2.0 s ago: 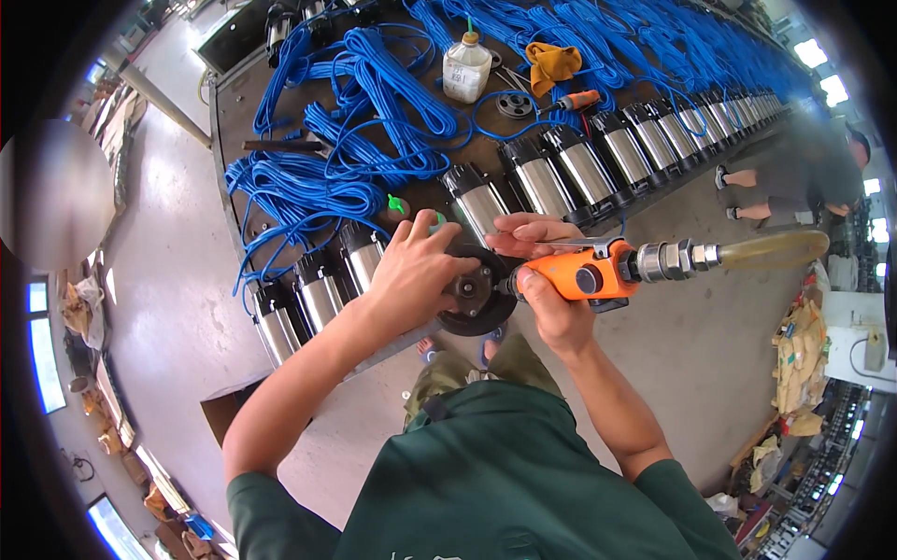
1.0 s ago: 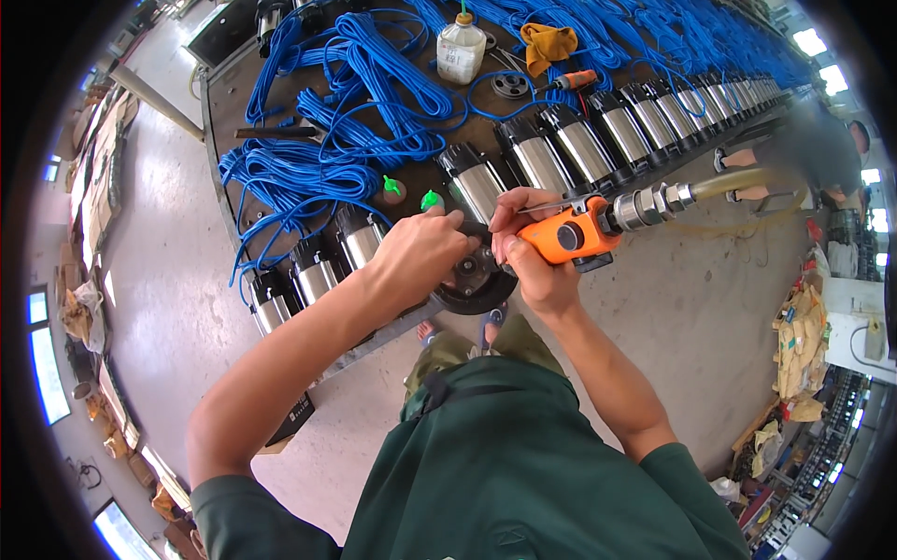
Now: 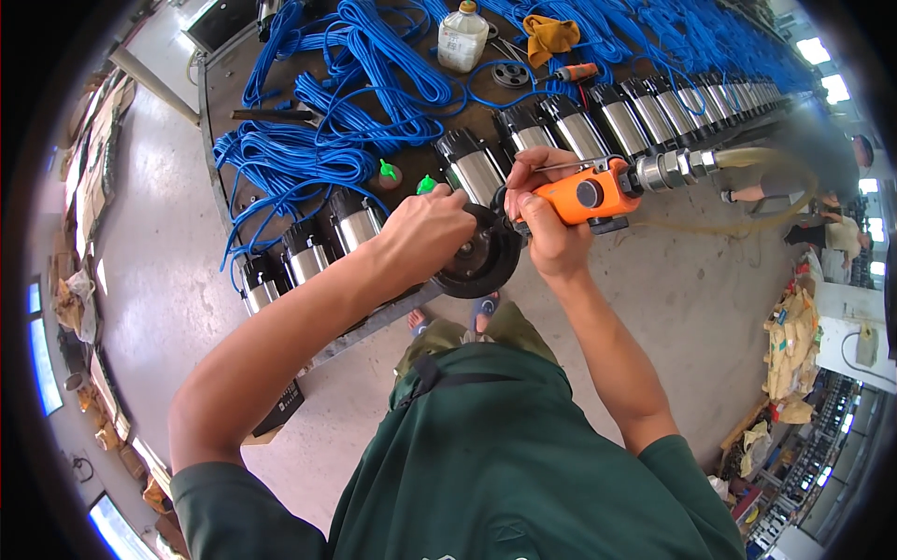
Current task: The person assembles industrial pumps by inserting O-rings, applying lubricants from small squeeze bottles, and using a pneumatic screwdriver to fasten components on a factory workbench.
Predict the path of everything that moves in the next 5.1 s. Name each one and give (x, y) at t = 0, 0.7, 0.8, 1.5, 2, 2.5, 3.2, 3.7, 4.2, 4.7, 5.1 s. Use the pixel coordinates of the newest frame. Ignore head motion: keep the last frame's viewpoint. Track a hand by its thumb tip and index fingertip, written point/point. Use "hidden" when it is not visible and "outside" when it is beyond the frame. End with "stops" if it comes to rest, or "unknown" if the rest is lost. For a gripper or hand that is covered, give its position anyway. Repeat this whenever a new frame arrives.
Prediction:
orange pneumatic screwdriver: (580, 197) (564, 196) (561, 194) (560, 208) (551, 189) (569, 219) (541, 239) (526, 245) (524, 246) (520, 245) (514, 252)
steel pump with black ends and blue cable: (475, 252) (473, 252) (474, 252) (473, 255) (470, 251) (471, 251) (465, 258) (461, 262) (462, 262) (462, 267) (455, 264)
yellowish air hose with metal coupling: (764, 158) (751, 138) (744, 125) (750, 142) (738, 94) (762, 161) (752, 172) (746, 172) (747, 177) (736, 158) (751, 190)
left hand: (446, 253)/(450, 240) (442, 260)/(459, 236) (443, 258)/(459, 235) (449, 239)/(455, 231) (440, 251)/(457, 233) (443, 249)/(458, 232) (452, 249)/(466, 229) (470, 238)/(471, 227) (466, 239)/(474, 224) (467, 239)/(478, 224) (460, 239)/(462, 225)
right hand: (518, 197)/(521, 156) (504, 200)/(508, 166) (501, 201)/(504, 168) (497, 211)/(501, 180) (492, 201)/(498, 171) (500, 226)/(498, 181) (479, 246)/(476, 210) (464, 257)/(458, 218) (461, 256)/(456, 222) (460, 258)/(452, 218) (461, 264)/(449, 215)

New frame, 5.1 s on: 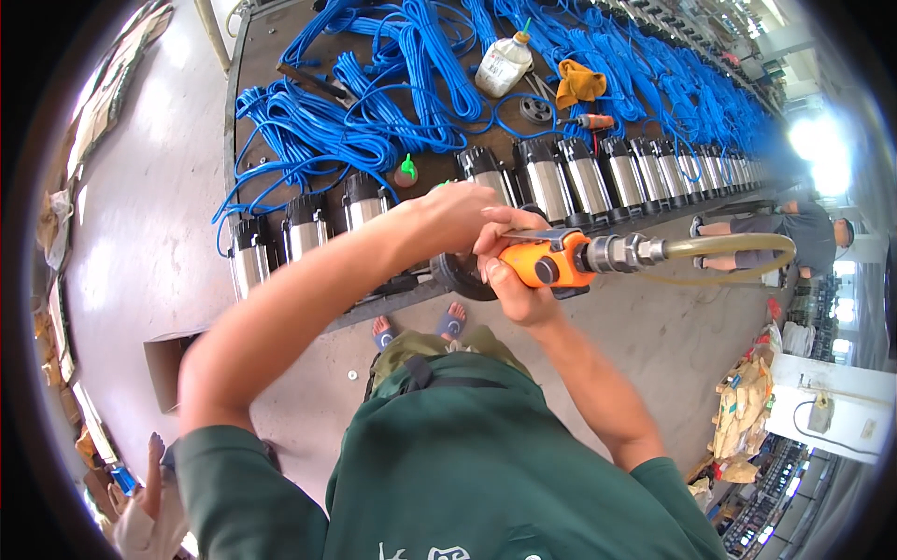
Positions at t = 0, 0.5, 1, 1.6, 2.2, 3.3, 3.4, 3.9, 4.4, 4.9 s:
orange pneumatic screwdriver: (544, 260) (572, 204) (575, 198) (570, 196) (543, 199) (600, 220) (598, 218) (589, 219) (576, 243) (555, 257)
steel pump with black ends and blue cable: (464, 269) (484, 256) (487, 255) (487, 255) (486, 255) (486, 253) (485, 252) (489, 250) (481, 252) (477, 256)
yellowish air hose with metal coupling: (743, 242) (752, 184) (750, 168) (748, 158) (738, 142) (755, 189) (751, 184) (748, 174) (743, 204) (739, 220)
left hand: (474, 246)/(479, 234) (461, 251)/(448, 222) (464, 245)/(452, 223) (465, 244)/(455, 227) (466, 244)/(457, 224) (470, 230)/(451, 227) (467, 232)/(451, 228) (469, 233)/(457, 222) (467, 233)/(454, 225) (462, 236)/(452, 231)
right hand: (492, 262)/(493, 215) (522, 200)/(521, 162) (521, 200)/(517, 163) (516, 200)/(511, 165) (489, 204)/(488, 173) (554, 220)/(552, 187) (552, 220)/(550, 187) (537, 222)/(538, 191) (521, 251)/(516, 207) (498, 261)/(500, 230)

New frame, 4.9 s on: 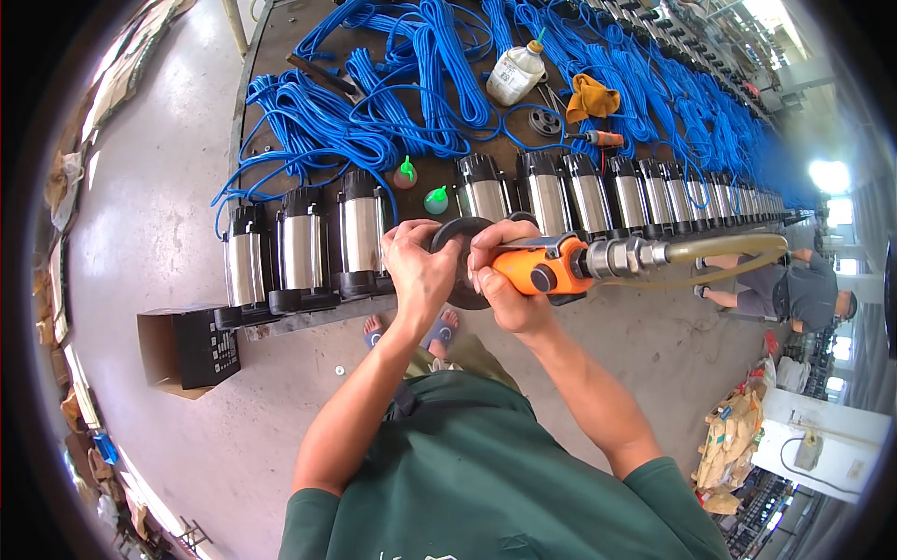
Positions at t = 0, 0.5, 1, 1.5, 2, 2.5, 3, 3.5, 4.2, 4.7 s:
orange pneumatic screwdriver: (540, 269) (670, 313) (631, 221) (571, 208) (592, 201) stops
steel pump with black ends and blue cable: (464, 262) (472, 257) (535, 243) (514, 250) (462, 275) (434, 298) (459, 260) (435, 282) (440, 267) (440, 267)
yellowish air hose with metal coupling: (743, 244) (808, 375) (687, 263) (646, 224) stops
left hand: (451, 240)/(441, 234) (446, 235)/(437, 214) (500, 234)/(492, 203) (519, 210)/(494, 219) (486, 256)/(456, 252) (473, 369)/(452, 384) (462, 312)/(460, 303) (447, 324)/(443, 315) (352, 352)/(352, 355) (193, 269)/(204, 284)
right hand: (478, 269)/(483, 236) (632, 289)/(644, 243) (644, 208)/(625, 198) (572, 192)/(557, 197) (575, 232)/(564, 229) (441, 271)/(428, 268) (449, 306)/(442, 222) (450, 304)/(427, 232) (453, 178)/(444, 158) (480, 103)/(488, 98)

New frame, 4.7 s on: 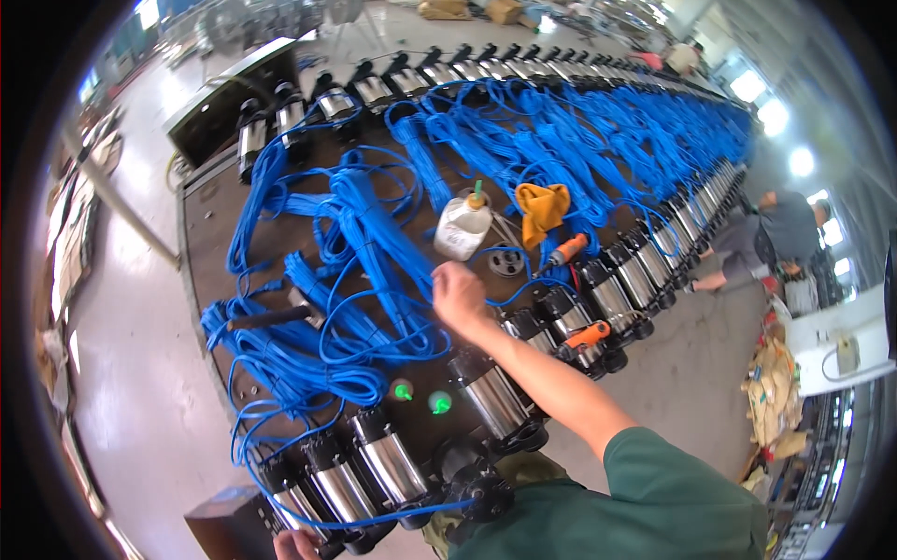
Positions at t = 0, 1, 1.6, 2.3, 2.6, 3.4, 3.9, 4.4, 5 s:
bunch of long steel bolts: (506, 231) (526, 224) (551, 461) (498, 462) (486, 461) (519, 461) (538, 500) (518, 541) hidden
left hand: outside (525, 507)/(516, 502) (445, 542)/(444, 541) (426, 501)/(424, 499) (433, 496)/(430, 493) (434, 545)/(430, 540) (438, 542)/(437, 536) (453, 524)/(446, 518) (470, 526)/(457, 518)
right hand: (436, 279)/(442, 268) (516, 224)/(520, 223) (528, 471)/(524, 462) (484, 471)/(480, 463) (474, 469)/(469, 461) (515, 459)/(512, 455) (526, 496)/(522, 498) (511, 530)/(507, 532) (502, 503)/(494, 477)

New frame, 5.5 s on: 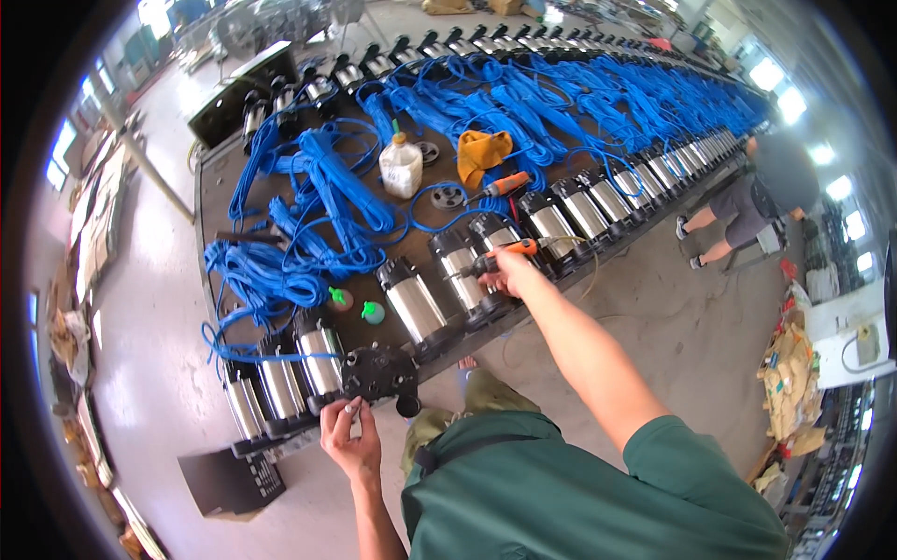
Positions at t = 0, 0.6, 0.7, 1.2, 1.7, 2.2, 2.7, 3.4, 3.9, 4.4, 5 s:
orange pneumatic screwdriver: (507, 253) (492, 258) (477, 262) (500, 215) (478, 190) stops
orange pneumatic wrench with socket: (506, 183) (506, 183) (486, 191) (466, 160) (469, 352) (449, 479) (441, 462) (439, 490) (407, 458) (417, 434) (477, 344)
yellowish air hose with metal coupling: (589, 248) (588, 242) (588, 240) (588, 235) (559, 292) (516, 441) (513, 431) (507, 462) (484, 423) (501, 387) (548, 261)
left hand: (356, 417)/(349, 411) (490, 196)/(483, 194) (483, 203)/(472, 199) (486, 184)/(462, 174) (448, 377)/(441, 361) (422, 494)/(409, 488) (404, 480)/(400, 475) (393, 499)/(392, 498) (364, 474)/(366, 464) (376, 447)/(376, 439) (452, 387)/(434, 378)
right hand: (481, 254)/(480, 263) (523, 247)/(517, 245) (508, 243)/(504, 244) (543, 195)/(546, 206) (544, 315)/(543, 293) (502, 466)/(508, 439) (494, 460)/(497, 436) (490, 479)/(494, 465) (483, 439)/(471, 414) (490, 410)/(489, 398) (436, 372)/(418, 356)

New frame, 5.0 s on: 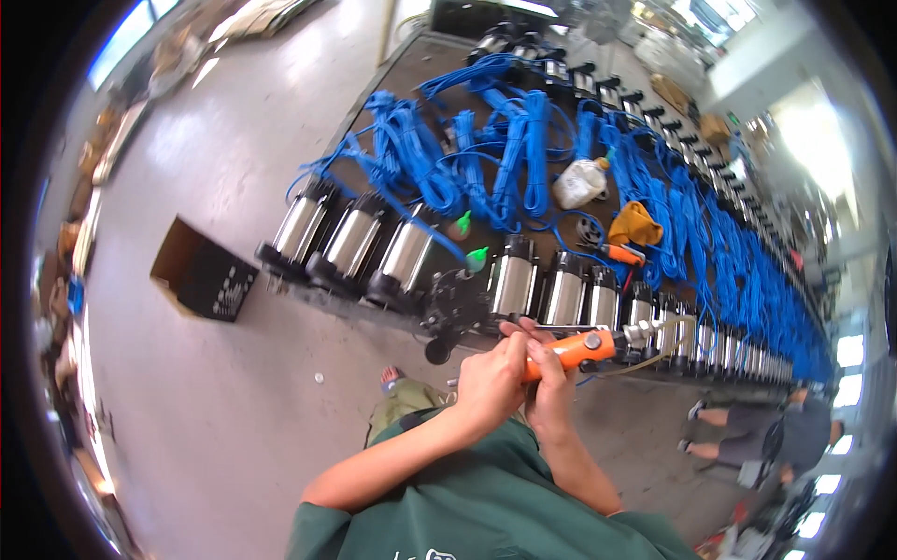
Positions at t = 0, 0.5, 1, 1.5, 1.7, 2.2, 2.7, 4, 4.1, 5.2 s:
orange pneumatic wrench with socket: (561, 354) (528, 318) (482, 304) (543, 308) (612, 292) (586, 325) (540, 285) (489, 269) (481, 264) (549, 321)
yellowish air hose with metal coupling: (680, 336) (718, 286) (672, 251) (750, 294) (774, 284) (715, 321) (704, 275) (671, 234) (657, 229) (663, 296)
left hand: (521, 367)/(520, 348) (430, 330)/(427, 322) (434, 330)/(432, 323) (406, 319)/(404, 309) (412, 272)/(417, 263) (450, 304)/(465, 312) (452, 308)/(459, 312) (433, 305)/(430, 301) (432, 298)/(430, 295) (479, 333)/(488, 328)
right hand: (534, 344)/(524, 321) (499, 309)/(503, 257) (445, 305)/(447, 285) (491, 302)/(488, 261) (564, 281)/(576, 251) (554, 314)/(575, 303) (513, 268)/(529, 262) (455, 258)/(460, 243) (451, 253)/(454, 235) (533, 314)/(533, 274)

